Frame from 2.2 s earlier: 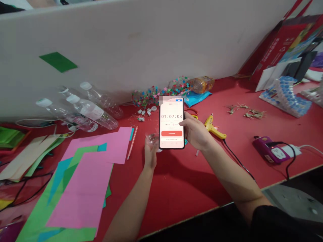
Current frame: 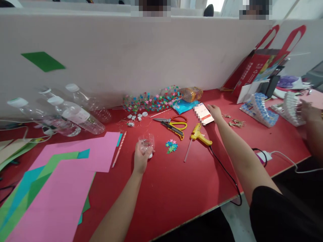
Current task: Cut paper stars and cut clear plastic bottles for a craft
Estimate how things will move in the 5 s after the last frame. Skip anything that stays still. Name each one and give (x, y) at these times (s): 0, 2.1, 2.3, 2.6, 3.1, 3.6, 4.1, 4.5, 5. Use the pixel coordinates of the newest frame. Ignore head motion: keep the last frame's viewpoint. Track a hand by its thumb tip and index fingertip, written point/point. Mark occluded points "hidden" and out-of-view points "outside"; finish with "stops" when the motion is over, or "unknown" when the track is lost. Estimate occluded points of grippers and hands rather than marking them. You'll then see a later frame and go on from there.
black smartphone: (204, 114) (203, 118) (203, 118) (203, 118) (203, 118) (203, 115) (219, 162) (213, 172) (214, 172)

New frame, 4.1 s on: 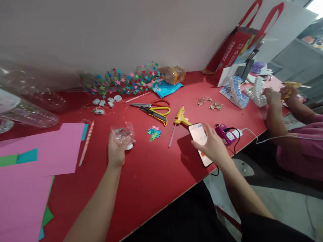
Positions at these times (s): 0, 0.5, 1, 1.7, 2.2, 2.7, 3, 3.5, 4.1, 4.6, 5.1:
black smartphone: (202, 144) (196, 153) (197, 153) (202, 147) (204, 143) stops
right hand: (194, 138)/(202, 122) (187, 148)/(196, 132) (209, 150)/(204, 145) (202, 160)/(210, 139) (210, 151)/(214, 141) (215, 165)/(209, 163) (218, 152)/(213, 148) (215, 148)/(209, 148) (212, 145)/(210, 141) (222, 147)/(215, 150) (213, 144)/(211, 143)

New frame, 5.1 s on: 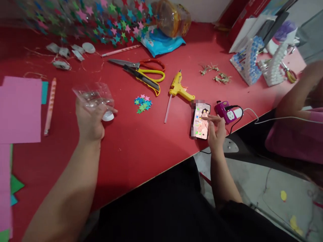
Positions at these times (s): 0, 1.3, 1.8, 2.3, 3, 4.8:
right hand: (211, 122)/(209, 120) (215, 122)/(213, 118) (215, 123)/(209, 118) (212, 126)/(204, 127) (211, 125)/(204, 125) (215, 127)/(207, 126)

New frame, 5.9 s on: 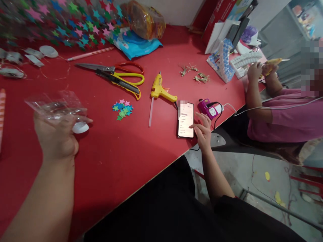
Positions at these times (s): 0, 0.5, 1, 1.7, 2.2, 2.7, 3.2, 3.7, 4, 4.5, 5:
left hand: (81, 117)/(59, 107) (82, 118)/(60, 106) (82, 118)/(60, 106) (82, 118)/(63, 106) (83, 117)/(62, 105) (82, 118)/(61, 106) (84, 118)/(64, 105) (83, 118)/(65, 105) (82, 118)/(66, 105) (83, 118)/(63, 105) (82, 119)/(62, 105)
right hand: (196, 125)/(189, 128) (196, 125)/(189, 127) (197, 124)/(189, 126) (200, 125)/(192, 126) (200, 124)/(193, 124) (201, 122)/(193, 122) (199, 121)/(191, 119) (200, 122)/(192, 123) stops

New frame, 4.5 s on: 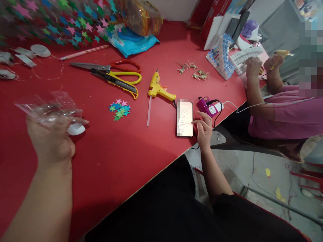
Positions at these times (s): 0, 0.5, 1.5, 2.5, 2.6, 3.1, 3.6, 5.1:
left hand: (78, 120)/(57, 106) (77, 120)/(55, 106) (77, 120)/(56, 108) (76, 119)/(56, 107) (76, 119)/(56, 107) (76, 120)/(55, 107) (76, 117)/(55, 108) (77, 117)/(52, 111)
right hand: (200, 122)/(191, 124) (201, 122)/(192, 123) (186, 133)/(195, 118) (187, 133)/(197, 117) (187, 133)/(196, 117) (181, 136)/(198, 117) (176, 135)/(193, 117) (198, 133)/(191, 131)

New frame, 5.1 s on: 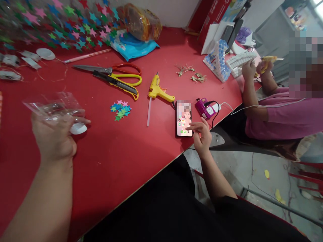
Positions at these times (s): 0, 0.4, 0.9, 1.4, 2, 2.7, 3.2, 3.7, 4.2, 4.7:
left hand: (80, 116)/(56, 110) (82, 116)/(60, 108) (81, 116)/(60, 107) (81, 116)/(61, 107) (80, 117)/(62, 109) (80, 117)/(65, 114) (80, 118)/(59, 107) stops
right hand: (197, 132)/(190, 130) (197, 134)/(193, 133) (196, 138)/(192, 137) (194, 139)/(190, 138) (193, 124)/(187, 119) (187, 124)/(185, 121) (191, 124)/(185, 118) (188, 124)/(183, 118) (193, 125)/(189, 122) (186, 122)/(184, 116)

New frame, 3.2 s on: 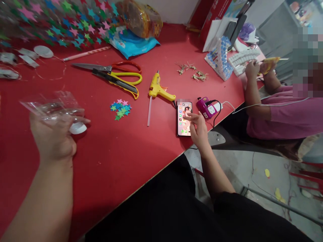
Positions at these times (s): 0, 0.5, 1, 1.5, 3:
black smartphone: (185, 118) (185, 118) (185, 118) (185, 118) (184, 106)
right hand: (192, 123)/(186, 117) (189, 124)/(184, 117) (194, 124)/(190, 121) (187, 121)/(184, 115) (185, 120)/(195, 98)

